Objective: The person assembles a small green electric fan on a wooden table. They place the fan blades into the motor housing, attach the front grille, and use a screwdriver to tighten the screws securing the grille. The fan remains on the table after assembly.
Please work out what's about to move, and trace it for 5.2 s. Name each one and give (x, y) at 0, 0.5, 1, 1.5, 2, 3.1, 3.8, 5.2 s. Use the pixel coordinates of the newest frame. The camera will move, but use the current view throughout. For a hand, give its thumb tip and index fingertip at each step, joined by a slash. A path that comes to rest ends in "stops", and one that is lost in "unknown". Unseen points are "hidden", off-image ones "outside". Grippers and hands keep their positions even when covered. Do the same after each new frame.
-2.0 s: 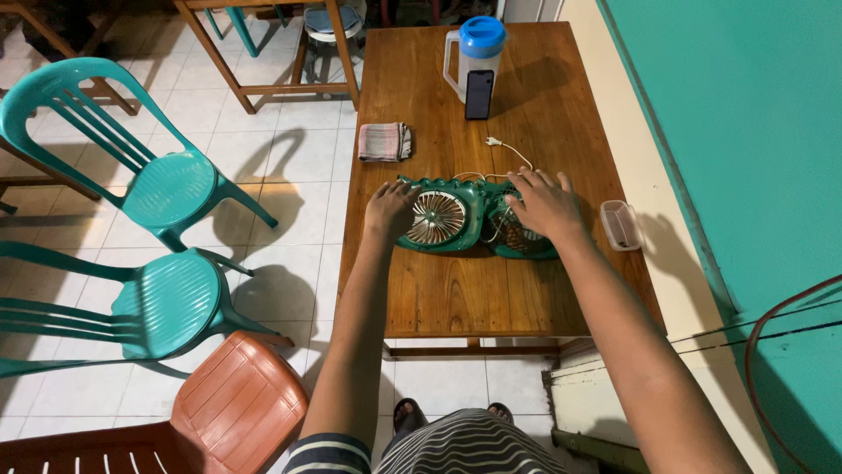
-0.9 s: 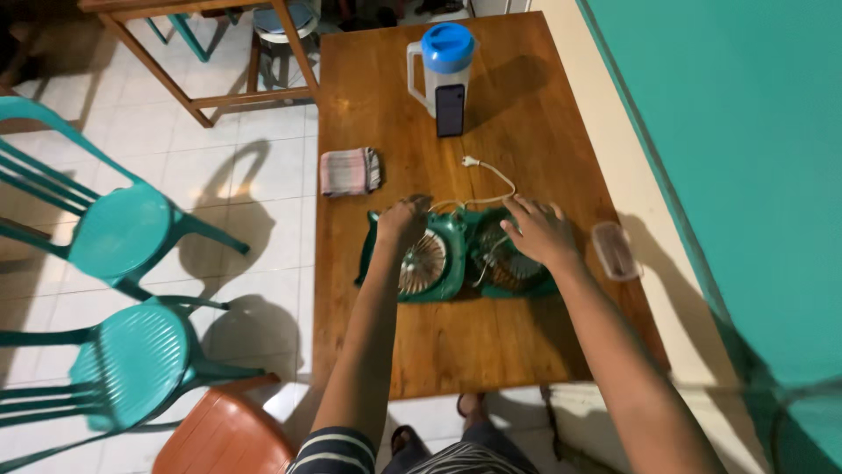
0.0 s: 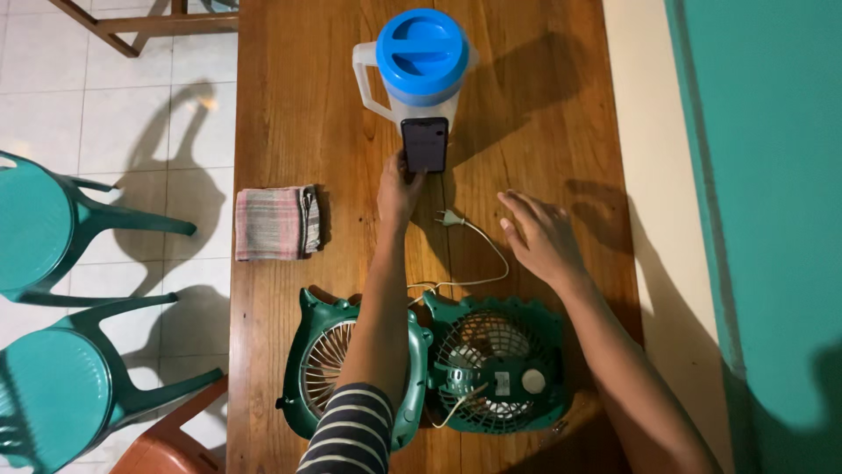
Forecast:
green front fan grille: (350, 369) (350, 369) (389, 256) (383, 265) (366, 249) stops
green fan motor housing with white blades: (497, 369) (497, 369) (497, 369) (497, 369) (497, 369) (505, 278) (504, 300) (509, 331)
dark-handled screwdriver: (558, 427) (558, 427) (560, 347) (562, 297) (591, 311) (581, 284) (568, 312) hidden
left hand: (424, 168)/(404, 146) (417, 200)/(394, 156) (407, 293)/(401, 261) (413, 310)/(411, 296) (384, 305)/(388, 287) (441, 319)/(435, 282) (435, 319)/(433, 296) (452, 293)/(441, 293)
right hand: (505, 220)/(504, 193) (514, 210)/(514, 186) (629, 234)/(637, 215) (557, 291)/(564, 283) (578, 305)/(583, 306) (560, 285)/(558, 283) (548, 313)/(547, 313) (582, 367)/(579, 378)

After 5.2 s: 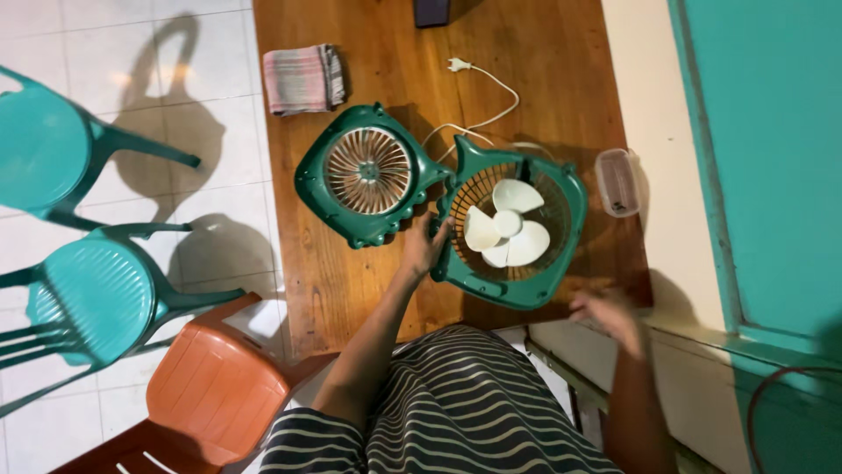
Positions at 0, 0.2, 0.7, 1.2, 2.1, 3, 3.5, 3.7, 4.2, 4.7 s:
green fan motor housing with white blades: (508, 226) (500, 230) (464, 196) (457, 194) (465, 193) (463, 207) (477, 185) (480, 182) (486, 180) (459, 179)
left hand: (452, 220)/(441, 224) (443, 227)/(430, 230) (410, 212)/(397, 212) (439, 229)/(422, 189) (462, 216)/(472, 184) (455, 226)/(466, 195) (466, 212)/(432, 182) (478, 207)/(424, 172) (481, 194)/(456, 164) (479, 185)/(447, 178)
right hand: (576, 292)/(573, 304) (603, 211)/(604, 211) (510, 214)/(516, 190) (506, 216)/(514, 215) (517, 217)/(521, 194) (514, 226)/(517, 221) (524, 223)/(528, 213) (528, 223)/(531, 216) (533, 219)/(536, 212) (520, 204)/(529, 168)

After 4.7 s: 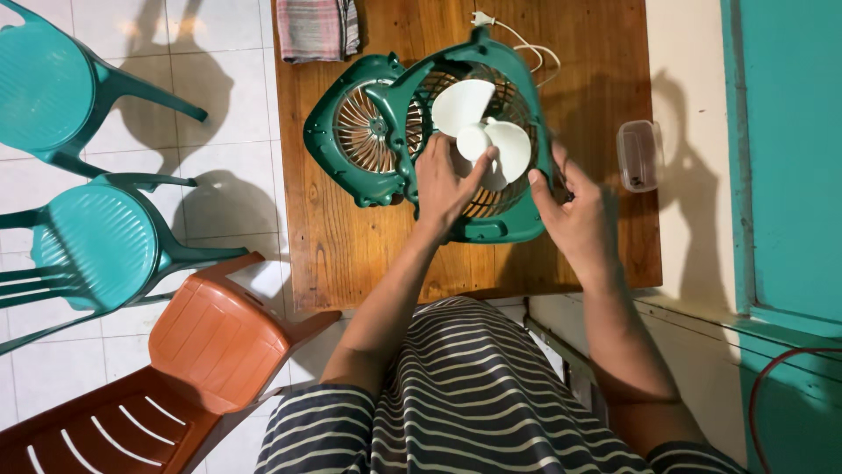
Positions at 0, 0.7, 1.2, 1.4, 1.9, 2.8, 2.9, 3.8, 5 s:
green fan motor housing with white blades: (475, 144) (508, 170) (513, 173) (507, 179) (504, 162) (483, 136) (486, 133) (455, 156) (457, 182)
dark-handled screwdriver: hidden (615, 152) (597, 138) (581, 145) (626, 175) (619, 203) (620, 208) (695, 204) (659, 165)
left hand: (493, 153)/(459, 144) (480, 182)/(505, 149) (512, 199)/(517, 156) (512, 200)/(510, 156) (494, 189)/(509, 159) (498, 165)/(448, 134) (504, 161)/(457, 123) (463, 197)/(446, 162) (437, 202)/(459, 170)
right hand: (536, 175)/(550, 138) (588, 149)/(591, 125) (577, 136)/(580, 110) (562, 146)/(564, 119) (574, 149)/(577, 131) (587, 169)/(593, 155) (588, 174)/(594, 159) (622, 183)/(624, 167) (627, 188)/(636, 151)

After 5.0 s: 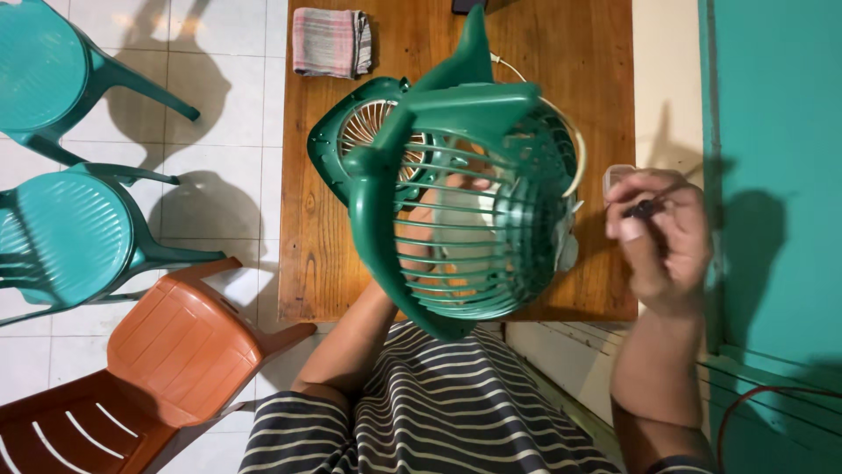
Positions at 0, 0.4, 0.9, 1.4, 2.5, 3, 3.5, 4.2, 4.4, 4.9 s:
green fan motor housing with white blades: (463, 200) (461, 199) (455, 201) (449, 192) (442, 146) (454, 148) (455, 144) (444, 154) (440, 154) (458, 160)
dark-handled screwdriver: (658, 199) (643, 212) (610, 214) (579, 185) (551, 149) (560, 150) (557, 141) (555, 147) (551, 149) (561, 157)
left hand: (442, 218)/(465, 189) (444, 222)/(461, 188) (450, 209)/(469, 178) (451, 202)/(452, 168) (422, 187)/(430, 173) (430, 183)/(433, 149) (445, 186)/(440, 133) (440, 187)/(437, 142) (436, 187)/(434, 139) (444, 189)/(449, 148)
right hand: (627, 218)/(638, 185) (665, 231)/(665, 204) (640, 235)/(622, 207) (585, 194)/(582, 179) (562, 146)/(554, 141) (584, 135)/(575, 162) (570, 155)/(566, 141) (562, 154)/(557, 151) (574, 145)/(558, 161) (575, 164)/(567, 163)

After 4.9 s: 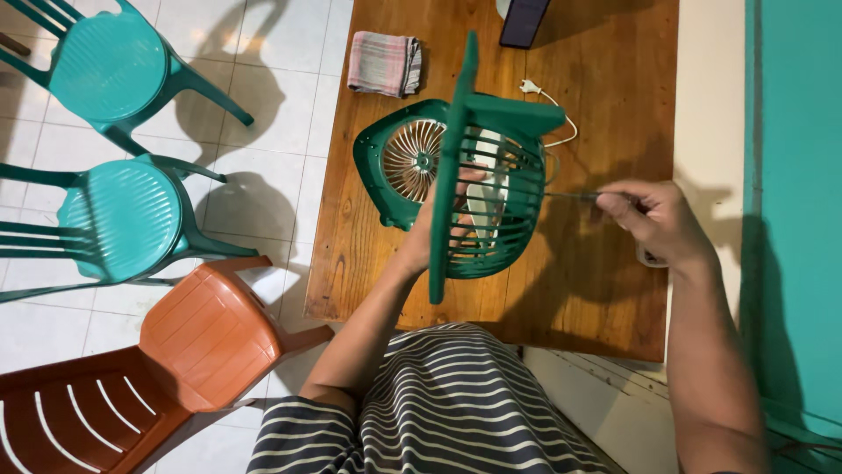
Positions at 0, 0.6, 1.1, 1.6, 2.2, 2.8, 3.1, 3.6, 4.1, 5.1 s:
green fan motor housing with white blades: (488, 188) (503, 187) (500, 187) (460, 177) (490, 175) (512, 175) (508, 185) (487, 183) (499, 189) (481, 156)
dark-handled screwdriver: (591, 196) (596, 192) (596, 187) (621, 167) (603, 212) (652, 183) (650, 179) (633, 177) (629, 214) (593, 176)
left hand: (472, 215)/(481, 177) (479, 224)/(491, 185) (484, 219)/(496, 194) (471, 203)/(463, 170) (489, 182)/(472, 173) (499, 190)/(494, 155) (494, 206)/(515, 178) (384, 253)/(388, 237) (178, 361)/(175, 339) (158, 387)/(160, 372)
right hand: (603, 204)/(596, 203) (599, 199)/(594, 187) (598, 193)/(597, 184) (616, 181)/(615, 181) (552, 230)/(578, 218) (586, 186)/(617, 194) (582, 186)/(610, 185) (570, 185)/(604, 188) (576, 204)/(601, 213) (553, 160)/(581, 162)

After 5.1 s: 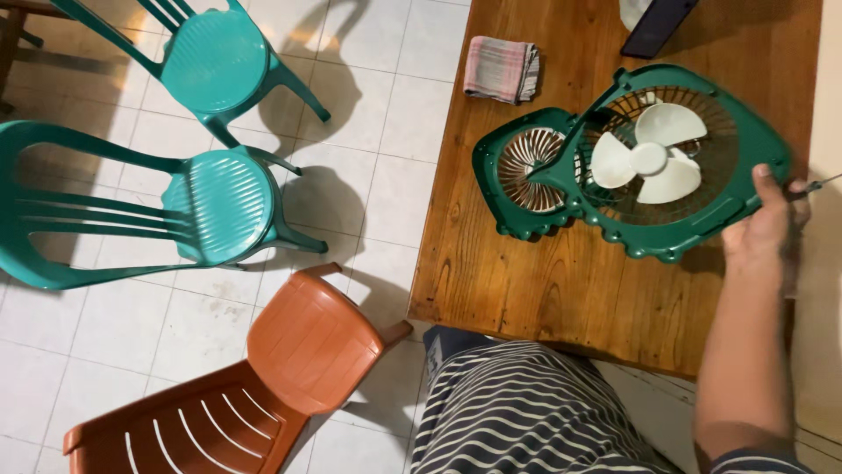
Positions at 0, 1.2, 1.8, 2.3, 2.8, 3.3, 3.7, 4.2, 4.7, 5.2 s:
green fan motor housing with white blades: (660, 161) (645, 171) (653, 146) (598, 150) (630, 158) (631, 162) (636, 164) (617, 142) (671, 195) (699, 216)
dark-handled screwdriver: (812, 187) (802, 179) outside outside (839, 198) outside (805, 208) (819, 175) (801, 250) (774, 289)
left hand: (297, 370)/(295, 355) (650, 200)/(672, 149) (646, 167)/(661, 143) (609, 179)/(603, 148) (655, 195)/(667, 156) (635, 191)/(636, 152) (637, 191)/(637, 153) (599, 174)/(590, 138) (669, 216)/(704, 177) (683, 240)/(715, 216)
right hand: (760, 168)/(793, 172) (735, 173)/(769, 183) outside/(834, 187) outside outside outside (816, 238)/(832, 217) outside (726, 260)/(761, 254) (717, 283)/(741, 289)

